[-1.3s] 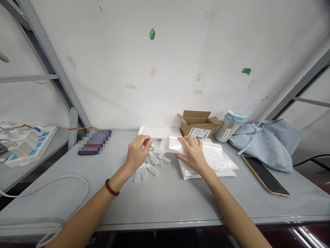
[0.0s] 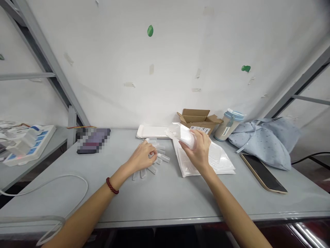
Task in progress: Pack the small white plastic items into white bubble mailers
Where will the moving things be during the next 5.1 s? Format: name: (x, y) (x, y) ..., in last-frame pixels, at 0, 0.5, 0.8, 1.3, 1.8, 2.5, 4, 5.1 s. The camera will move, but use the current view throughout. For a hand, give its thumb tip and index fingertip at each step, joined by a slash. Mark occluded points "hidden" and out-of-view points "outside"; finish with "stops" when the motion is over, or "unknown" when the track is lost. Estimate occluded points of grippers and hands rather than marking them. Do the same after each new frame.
white bubble mailer: (192, 141) (193, 143) (193, 144) (191, 145) (189, 146) (189, 147) (192, 145) (186, 148)
small white plastic item: (163, 157) (155, 139) (156, 139) (160, 141) (161, 144) hidden hidden hidden
small white plastic item: hidden hidden hidden hidden hidden hidden (153, 142) (162, 148)
left hand: (155, 154)/(156, 158) (148, 137)/(148, 141) (148, 137)/(148, 140) (153, 142)/(153, 146) (157, 145)/(158, 149) (163, 154)/(168, 152) (146, 140)/(146, 143) (160, 148)/(161, 152)
right hand: (183, 140)/(190, 131) (179, 143)/(185, 132) (178, 144)/(182, 134) (176, 147)/(178, 137) (173, 150)/(176, 140) (174, 150)/(176, 140) (177, 146)/(181, 137) (169, 155)/(171, 143)

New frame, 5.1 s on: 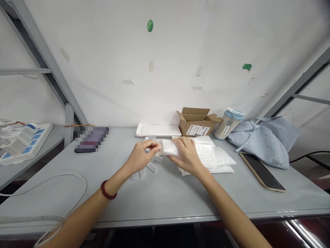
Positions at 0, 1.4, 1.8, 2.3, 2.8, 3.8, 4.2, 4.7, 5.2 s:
white bubble mailer: (186, 147) (184, 151) (186, 154) (181, 149) (178, 148) (192, 141) (206, 135) (206, 142) (202, 140)
left hand: (160, 147)/(160, 151) (166, 158)/(162, 158) (163, 159)/(161, 159) (165, 161)/(164, 156) (162, 147)/(163, 145) (166, 159)/(173, 151) (174, 140)/(172, 146) (178, 139)/(178, 142) (158, 135)/(162, 134)
right hand: (168, 154)/(171, 141) (166, 161)/(167, 144) (167, 159)/(169, 143) (174, 154)/(164, 144) (177, 152)/(164, 143) (177, 149)/(170, 151) (183, 138)/(187, 131) (191, 140)/(191, 139) (190, 141)/(190, 140)

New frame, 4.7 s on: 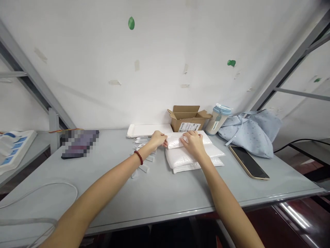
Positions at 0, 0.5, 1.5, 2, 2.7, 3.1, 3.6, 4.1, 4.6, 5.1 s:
white bubble mailer: (150, 130) (150, 130) (145, 137) (162, 133) (170, 142) (169, 148) (173, 153) (174, 152) (175, 149) (177, 149)
left hand: (169, 138)/(169, 141) (150, 135)/(154, 134) (143, 141)/(146, 142) (138, 137)/(140, 138) (152, 149)/(153, 149) (156, 160)/(153, 162) (151, 152)/(147, 156) (151, 151)/(146, 156) (139, 151)/(138, 153) (133, 157)/(121, 160)
right hand: (181, 138)/(182, 137) (181, 139)/(181, 138) (169, 142)/(177, 124) (177, 141)/(168, 137) (164, 155)/(159, 135) (156, 165)/(152, 142) (161, 166)/(152, 143) (160, 165)/(153, 143) (164, 155)/(158, 141) (165, 151)/(161, 137)

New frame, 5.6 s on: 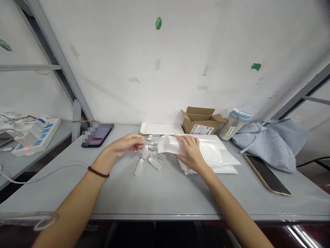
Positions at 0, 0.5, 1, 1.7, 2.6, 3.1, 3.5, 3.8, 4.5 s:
small white plastic item: (145, 152) (155, 146) (160, 142) (161, 146) hidden hidden hidden hidden hidden
small white plastic item: (155, 164) (155, 164) (155, 164) (155, 164) (153, 161) (154, 142) (159, 144) (160, 145) hidden
left hand: (147, 143)/(141, 146) (152, 139)/(149, 142) (154, 138)/(152, 142) (159, 146)/(160, 151) (151, 153)/(150, 155) (148, 138)/(148, 137) (157, 142)/(156, 143) (157, 142)/(156, 142) (161, 143)/(160, 144)

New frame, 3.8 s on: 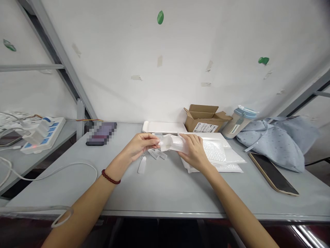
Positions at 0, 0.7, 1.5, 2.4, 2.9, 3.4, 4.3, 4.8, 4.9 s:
small white plastic item: (142, 165) (142, 165) (142, 165) (158, 137) (164, 141) (168, 144) hidden hidden hidden
left hand: (160, 140)/(159, 140) (164, 142)/(163, 142) (159, 145)/(162, 147) (156, 136)/(153, 134) (160, 141)/(160, 141) (166, 145)/(166, 145) (168, 147)/(156, 143) (166, 149)/(169, 143) (167, 153)/(174, 146)
right hand: (179, 149)/(179, 135) (177, 151)/(178, 138) (176, 152)/(175, 138) (178, 149)/(178, 136) (179, 147)/(180, 135) (180, 148)/(180, 136) (178, 153)/(171, 141) (186, 150)/(174, 143) (184, 150)/(174, 145)

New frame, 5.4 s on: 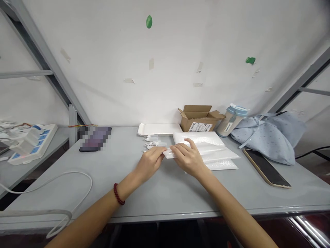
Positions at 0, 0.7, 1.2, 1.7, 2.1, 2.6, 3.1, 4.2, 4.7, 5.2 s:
white bubble mailer: (193, 151) (200, 131) (198, 135) stops
white bubble mailer: (160, 129) (160, 129) (160, 129) (160, 129) (160, 129) (159, 125) (164, 131) (173, 133) (174, 136) (190, 147)
left hand: (162, 153)/(169, 151) (184, 133)/(181, 137) (184, 136)/(180, 138) (168, 134)/(170, 131) (158, 133)/(160, 134) (151, 127)/(152, 129) (155, 138)/(158, 140) (155, 136)/(154, 130) (153, 139)/(154, 136) (168, 148)/(166, 145)
right hand: (175, 150)/(170, 150) (189, 136)/(188, 132) (188, 140)/(190, 131) (187, 142)/(191, 131) (187, 144)/(191, 131) (190, 144)/(190, 132) (190, 144)/(190, 132) (187, 140)/(178, 133) (185, 144)/(177, 132) (174, 156)/(171, 135)

